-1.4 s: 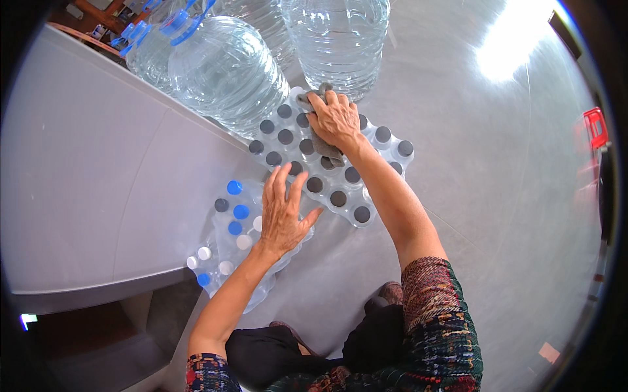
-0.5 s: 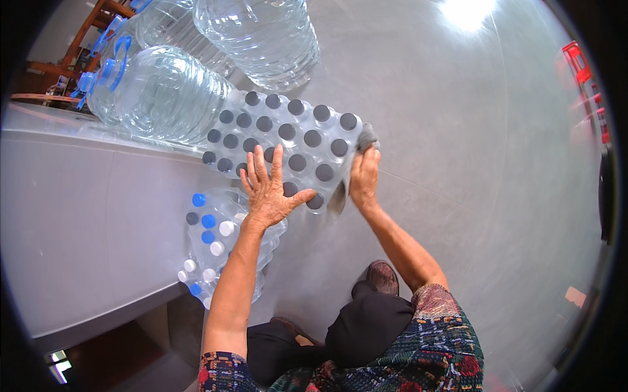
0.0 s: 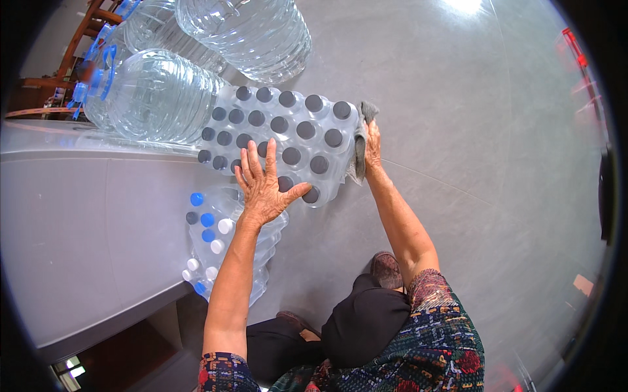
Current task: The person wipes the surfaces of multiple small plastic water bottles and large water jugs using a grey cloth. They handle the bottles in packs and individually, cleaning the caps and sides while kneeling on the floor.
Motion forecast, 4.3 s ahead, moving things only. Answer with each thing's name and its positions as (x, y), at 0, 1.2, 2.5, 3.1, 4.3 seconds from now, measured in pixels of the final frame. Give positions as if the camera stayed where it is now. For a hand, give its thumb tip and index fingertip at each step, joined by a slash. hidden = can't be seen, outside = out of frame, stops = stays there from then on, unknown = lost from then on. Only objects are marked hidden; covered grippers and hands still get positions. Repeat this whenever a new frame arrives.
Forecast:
grey cloth: (361, 142) (327, 156) (288, 121) (293, 156) (272, 139)
right hand: (359, 124)/(360, 122) (339, 160)/(344, 134) (289, 94)/(293, 84) (295, 169)/(281, 147) (256, 127)/(242, 111)

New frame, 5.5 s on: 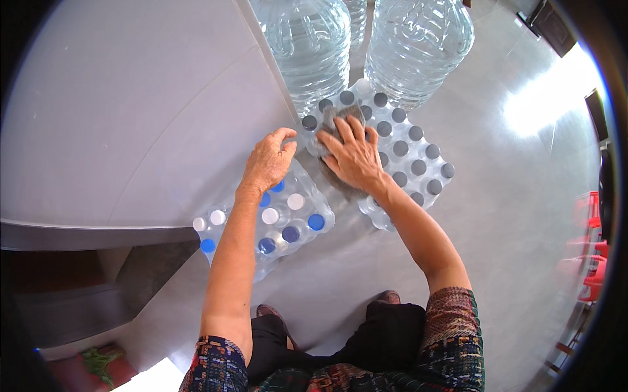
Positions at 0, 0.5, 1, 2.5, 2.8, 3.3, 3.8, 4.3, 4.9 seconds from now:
grey cloth: (339, 125) (324, 116) (346, 193) (376, 215) (367, 200) (329, 156) (379, 187) (342, 127) (325, 115)
left hand: (293, 145)/(291, 135) (306, 142)/(300, 130) (302, 144)/(295, 133) (305, 169)/(301, 154) (307, 173)/(303, 160) (306, 171)/(302, 161) (349, 152)/(350, 151) (351, 148)/(336, 114) (373, 112)/(371, 86)
right hand: (329, 155)/(324, 135) (316, 149)/(308, 138) (362, 210)/(351, 194) (388, 235)/(384, 225) (375, 218)/(366, 202) (335, 178)/(328, 161) (382, 175)/(367, 166) (392, 189)/(394, 161) (386, 194)/(393, 165)

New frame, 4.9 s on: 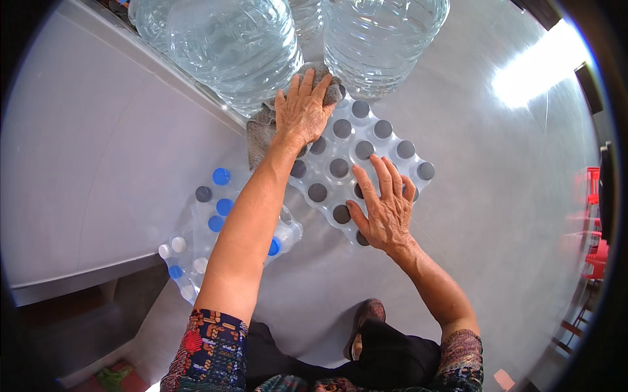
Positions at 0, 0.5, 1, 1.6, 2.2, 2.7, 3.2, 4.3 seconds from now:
grey cloth: (280, 118) (350, 159) (292, 121) (301, 162) (360, 217) (353, 199) (396, 179) (424, 154)
left hand: (335, 106)/(330, 76) (408, 189)/(424, 166) (315, 153)/(313, 119) (338, 177)/(299, 154) (382, 257)/(366, 211) (331, 191)/(322, 178) (353, 182)/(328, 147) (354, 188)/(330, 151)
right hand: (355, 204)/(360, 170) (392, 246)/(400, 223) (364, 241)/(362, 212) (360, 236)/(368, 201) (377, 209)/(392, 179) (365, 188)/(376, 164) (405, 127)/(399, 133) (396, 163)/(387, 156)

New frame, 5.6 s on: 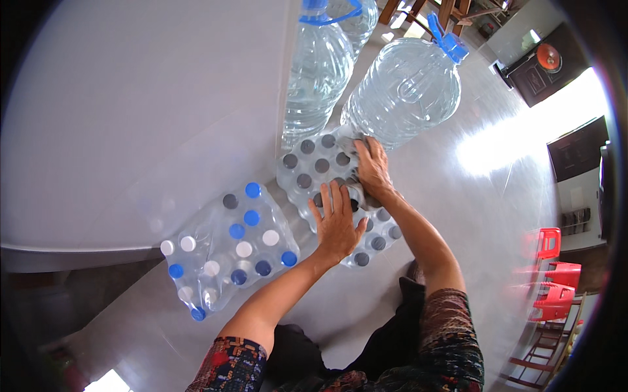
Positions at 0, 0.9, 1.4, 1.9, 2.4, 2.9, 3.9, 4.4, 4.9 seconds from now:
grey cloth: (365, 176) (359, 207) (351, 173) (345, 183) (343, 171) (349, 177) (364, 203) (382, 214) (350, 172)
left hand: (364, 221)/(342, 189) (340, 219)/(331, 198) (353, 223)/(340, 193) (351, 225)/(339, 195) (355, 221)/(341, 193) (358, 220)/(348, 190) (354, 217)/(343, 188) (351, 216)/(344, 184) (359, 215)/(348, 191)
right hand: (361, 162)/(356, 144) (344, 188)/(335, 173) (349, 163)/(340, 155) (333, 176)/(327, 166) (335, 140)/(333, 131) (340, 162)/(337, 160) (357, 198)/(351, 199) (381, 199)/(377, 185) (333, 144)/(328, 132)

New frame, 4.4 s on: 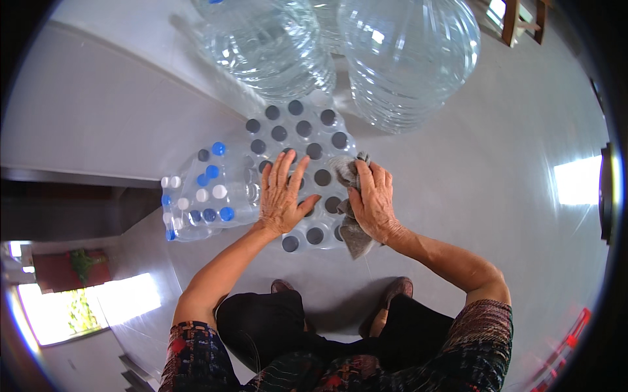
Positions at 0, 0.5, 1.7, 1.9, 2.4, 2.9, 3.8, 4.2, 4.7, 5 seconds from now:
grey cloth: (353, 206) (326, 146) (288, 210) (286, 213) (340, 120) (347, 164) (329, 137) (261, 40) (315, 36) (290, 26)
left hand: (315, 196)/(306, 158) (325, 197)/(314, 166) (233, 169)/(240, 170) (243, 170)/(250, 166) (308, 196)/(292, 165) (320, 203)/(301, 167) (326, 205)/(302, 166) (326, 210)/(306, 171) (312, 208)/(294, 163) (254, 47)/(212, 27)
right hand: (357, 188)/(357, 169) (312, 112)/(302, 99) (301, 247)/(295, 240) (296, 247)/(284, 235) (321, 101)/(331, 98) (339, 162)/(340, 141) (325, 159)/(321, 137) (264, 17)/outside (320, 3)/(323, 5) outside

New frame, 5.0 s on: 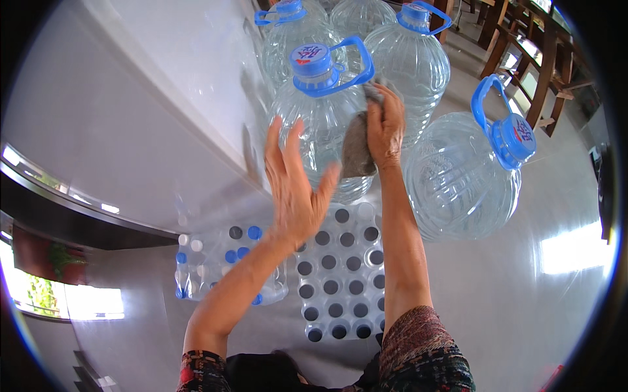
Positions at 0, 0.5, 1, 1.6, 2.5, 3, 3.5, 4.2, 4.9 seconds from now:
grey cloth: (361, 135) (346, 137) (352, 138) (324, 123) (317, 145) (354, 133) (355, 182) (345, 118) (354, 160)
left hand: (337, 169)/(299, 127) (349, 71)/(323, 46) (312, 74)/(290, 47) (323, 78)/(293, 47) (318, 76)/(291, 47) (315, 76)/(294, 45) (315, 76)/(290, 48) (312, 81)/(287, 52) (323, 91)/(277, 52)
right hand: (370, 105)/(371, 93) (350, 93)/(355, 77) (366, 107)/(371, 95) (296, 155)/(285, 137) (312, 180)/(308, 159) (357, 122)/(377, 98) (381, 151)/(375, 152) (348, 63)/(344, 71) (375, 124)/(381, 119)

